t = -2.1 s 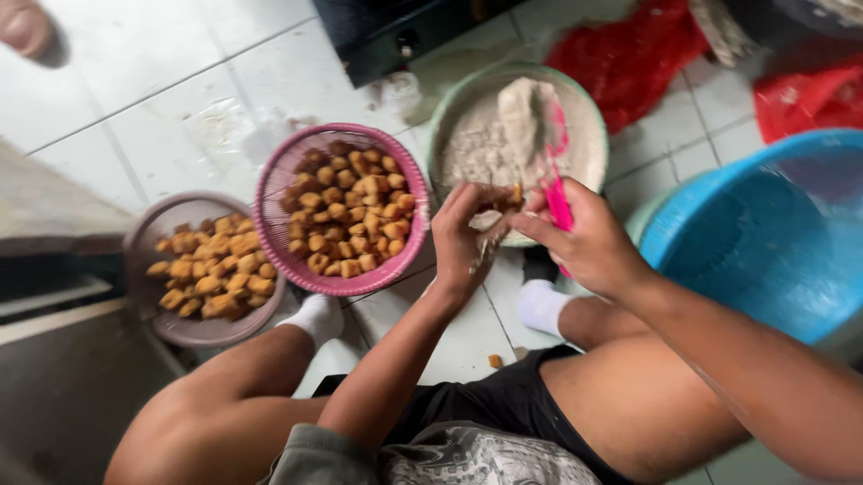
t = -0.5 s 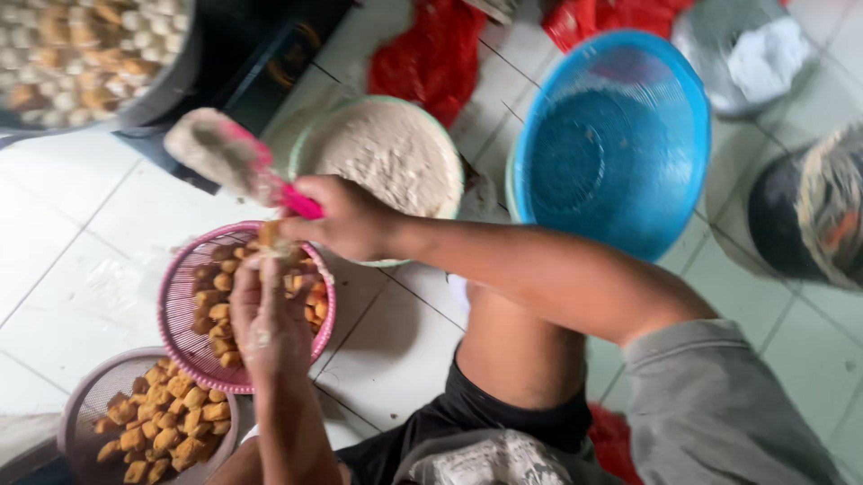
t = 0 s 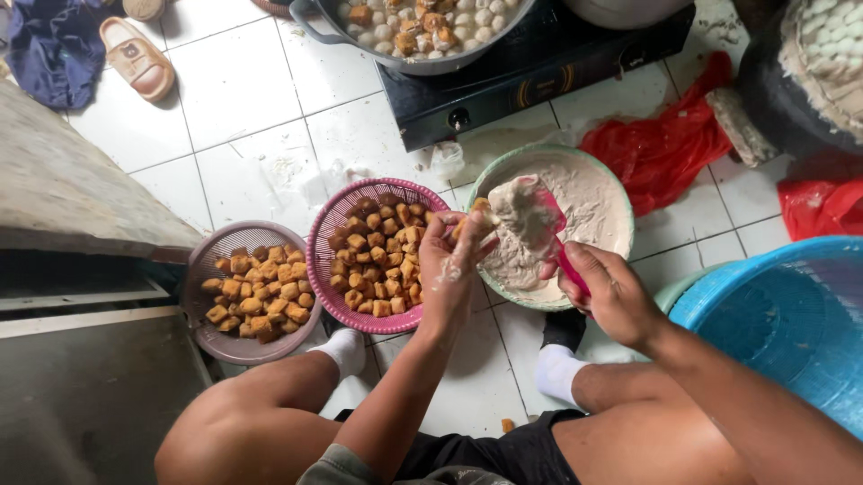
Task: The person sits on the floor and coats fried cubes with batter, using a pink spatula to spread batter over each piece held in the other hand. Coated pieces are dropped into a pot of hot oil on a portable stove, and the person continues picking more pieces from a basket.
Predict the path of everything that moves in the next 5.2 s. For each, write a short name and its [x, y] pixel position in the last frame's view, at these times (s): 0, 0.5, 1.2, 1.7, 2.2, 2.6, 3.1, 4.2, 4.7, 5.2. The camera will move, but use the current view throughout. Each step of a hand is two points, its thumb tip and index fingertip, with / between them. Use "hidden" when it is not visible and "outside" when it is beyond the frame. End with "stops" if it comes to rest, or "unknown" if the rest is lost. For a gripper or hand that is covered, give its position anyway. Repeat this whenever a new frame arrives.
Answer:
pink spatula: [547, 242] [584, 211] [558, 229] [577, 198] [605, 212] [555, 264] [548, 292] [623, 240] [614, 248] [614, 234]
golden fried cube: [477, 210] [498, 207] [459, 214] [473, 223] hidden hidden hidden hidden hidden hidden
golden fried cube: hidden hidden hidden hidden hidden hidden hidden [600, 277] [550, 223] [547, 226]
left hand: [475, 219]/[473, 221] [500, 239]/[500, 189] [467, 225]/[452, 198] [469, 225]/[474, 219] [418, 149]/[417, 134] [408, 290]/[395, 261] [393, 278]/[385, 266] [583, 283]/[587, 246] [538, 242]/[540, 234] [530, 248]/[531, 233]
right hand: [573, 247]/[545, 275] [590, 235]/[597, 221] [576, 254]/[584, 232] [601, 231]/[578, 238] [622, 238]/[589, 251] [591, 274]/[585, 266] [567, 301]/[558, 296] [623, 273]/[606, 267] [632, 265]/[597, 277] [624, 265]/[626, 249]

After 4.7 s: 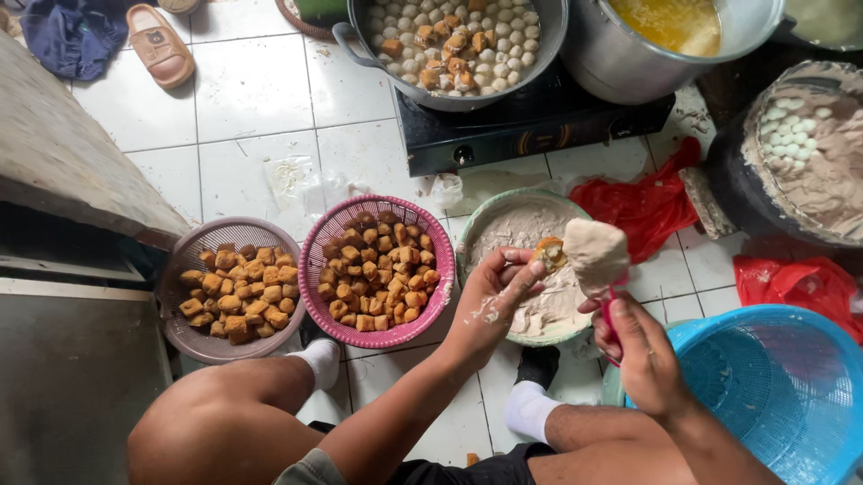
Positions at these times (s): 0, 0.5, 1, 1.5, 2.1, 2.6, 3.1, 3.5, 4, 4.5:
pink spatula: [603, 286] [605, 272] [599, 280] [612, 250] [642, 279] [653, 264] [618, 278] [627, 277] [632, 263] [580, 279]
golden fried cube: [549, 255] [548, 256] [528, 271] hidden hidden hidden hidden hidden hidden hidden
golden fried cube: hidden hidden hidden hidden hidden hidden [527, 271] [589, 312] [581, 307] [555, 274]
left hand: [537, 270]/[538, 264] [530, 273]/[531, 261] [534, 286]/[528, 255] [456, 211]/[456, 206] [420, 291]/[383, 265] [386, 314]/[376, 304] [517, 297]/[533, 275] [578, 344]/[593, 332] [568, 305]/[579, 302] [557, 298]/[548, 295]
right hand: [618, 303]/[584, 311] [613, 299]/[613, 287] [605, 307]/[623, 283] [626, 283]/[605, 283] [653, 298]/[610, 303] [651, 285]/[621, 286] [594, 307]/[593, 313] [600, 312]/[603, 313] [596, 308]/[601, 299] [596, 309]/[575, 308]

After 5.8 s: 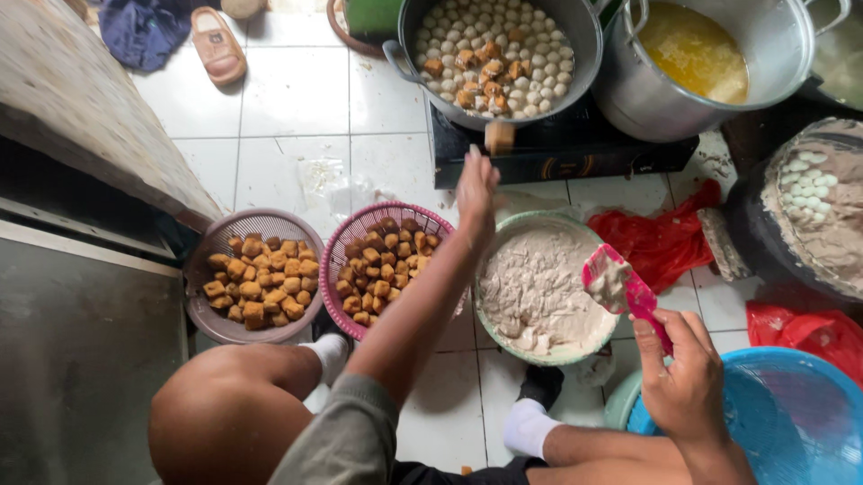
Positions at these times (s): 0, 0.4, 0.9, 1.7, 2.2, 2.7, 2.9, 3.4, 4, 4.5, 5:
pink spatula: [636, 296] [639, 301] [551, 334] [615, 306] [639, 302] [635, 307] [651, 303] [638, 305] [634, 302] [610, 295] [621, 298]
golden fried cube: hidden hidden hidden [534, 288] [607, 315] [593, 331] [607, 327] [603, 327] [602, 317] [567, 275] [564, 274]
left hand: [482, 167]/[478, 158] [432, 263]/[405, 238] [392, 303]/[389, 294] [525, 283]/[541, 278] [609, 318]/[616, 299] [611, 340]/[608, 316] [601, 337]/[602, 323] [600, 330]/[593, 322] [584, 307]/[596, 312] [567, 285]/[574, 263] [575, 296]/[574, 266]
right hand: [639, 322]/[643, 313] [641, 321]/[613, 326] [572, 339]/[573, 341] [612, 328]/[608, 335] [620, 329]/[615, 320] [605, 342]/[612, 328] [618, 332]/[626, 326] [614, 340]/[615, 328] [613, 327]/[606, 326] [623, 317]/[615, 315] [630, 320]/[644, 310]

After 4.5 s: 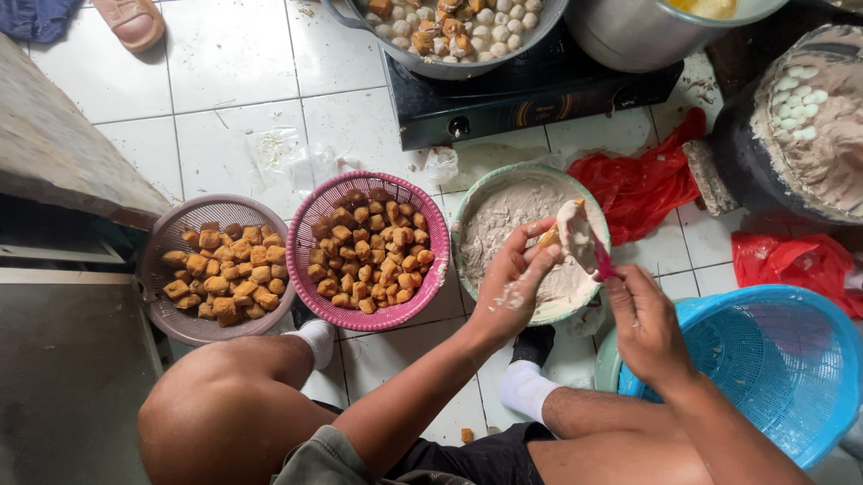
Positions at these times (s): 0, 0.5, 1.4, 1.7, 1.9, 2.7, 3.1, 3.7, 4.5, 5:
pink spatula: [597, 256] [609, 259] [581, 250] [615, 244] [619, 241] [618, 236] [614, 229] [616, 217] [594, 230] [601, 226]
golden fried cube: [550, 240] [548, 240] [507, 219] [455, 242] [439, 54] hidden hidden hidden hidden hidden
golden fried cube: hidden hidden hidden hidden hidden hidden hidden hidden [550, 262] [570, 258]
left hand: [551, 251]/[557, 224] [560, 264]/[558, 229] [508, 232]/[505, 211] [462, 219]/[463, 224] [445, 110]/[440, 109] [366, 293]/[363, 264] [358, 296]/[344, 273] [350, 265]/[344, 252] [550, 280]/[538, 255] [544, 269]/[557, 266]
right hand: [613, 278]/[604, 276] [620, 282]/[635, 270] [603, 269]/[585, 277] [628, 255]/[594, 268] [634, 251]/[599, 265] [627, 246]/[594, 255] [619, 244]/[588, 250] [607, 239]/[587, 243] [561, 277]/[561, 261] [577, 267]/[568, 262]

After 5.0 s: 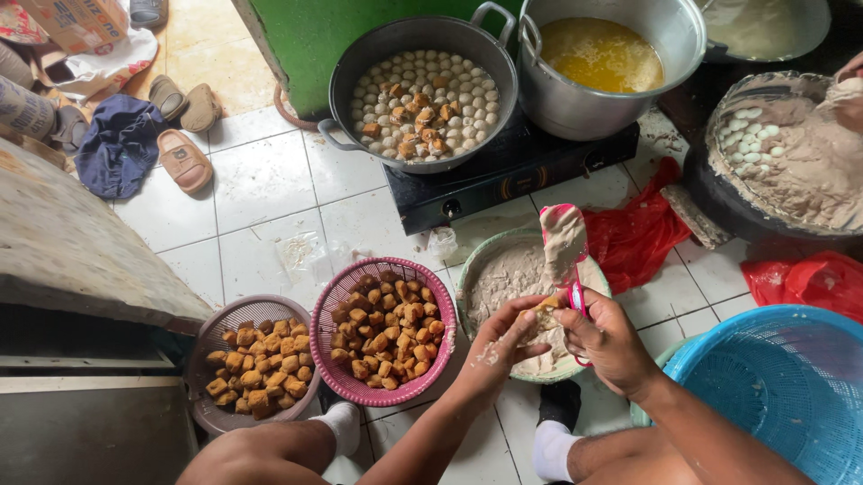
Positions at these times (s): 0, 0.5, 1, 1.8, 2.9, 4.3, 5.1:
pink spatula: [572, 272] [526, 294] [548, 292] [519, 322] [588, 286] [600, 324] [648, 299]
golden fried cube: [550, 304] [502, 292] [499, 292] [465, 283] hidden hidden hidden
golden fried cube: hidden hidden hidden hidden hidden [448, 308] [608, 344]
left hand: [527, 317]/[541, 314] [507, 306]/[511, 296] [502, 320]/[486, 277] [463, 296]/[458, 272] [407, 286]/[392, 274] [450, 303]/[435, 292] [584, 332]/[596, 329]
right hand: [558, 312]/[551, 309] [551, 320]/[532, 331] [559, 318]/[565, 304] [543, 341]/[548, 324] [603, 309]/[577, 324] [605, 335]/[602, 339] [633, 338]/[631, 334]

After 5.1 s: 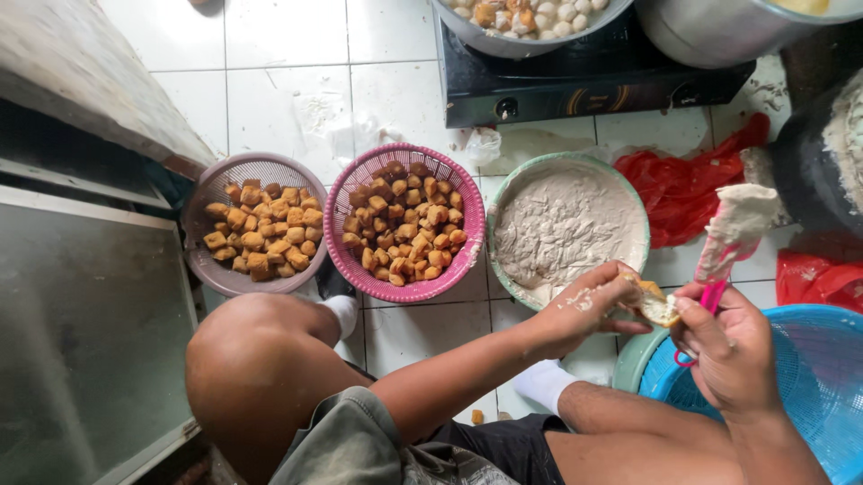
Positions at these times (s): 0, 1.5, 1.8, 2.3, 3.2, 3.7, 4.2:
pink spatula: [720, 269] [697, 273] [678, 282] [627, 286] [710, 238] [609, 255] [533, 287]
golden fried cube: [654, 303] [635, 253] [609, 242] [584, 226] [525, 17] hidden hidden
left hand: [633, 285]/[646, 286] [623, 275]/[617, 236] [603, 262]/[605, 222] [574, 219]/[579, 161] [520, 41]/[472, 7] [417, 272]/[410, 249] [421, 262]/[412, 253]
right hand: [685, 305]/[683, 300] [688, 298]/[708, 289] [686, 305]/[703, 296] [637, 313]/[648, 295] [712, 284]/[678, 281] [622, 275]/[619, 279] [539, 292]/[537, 287]

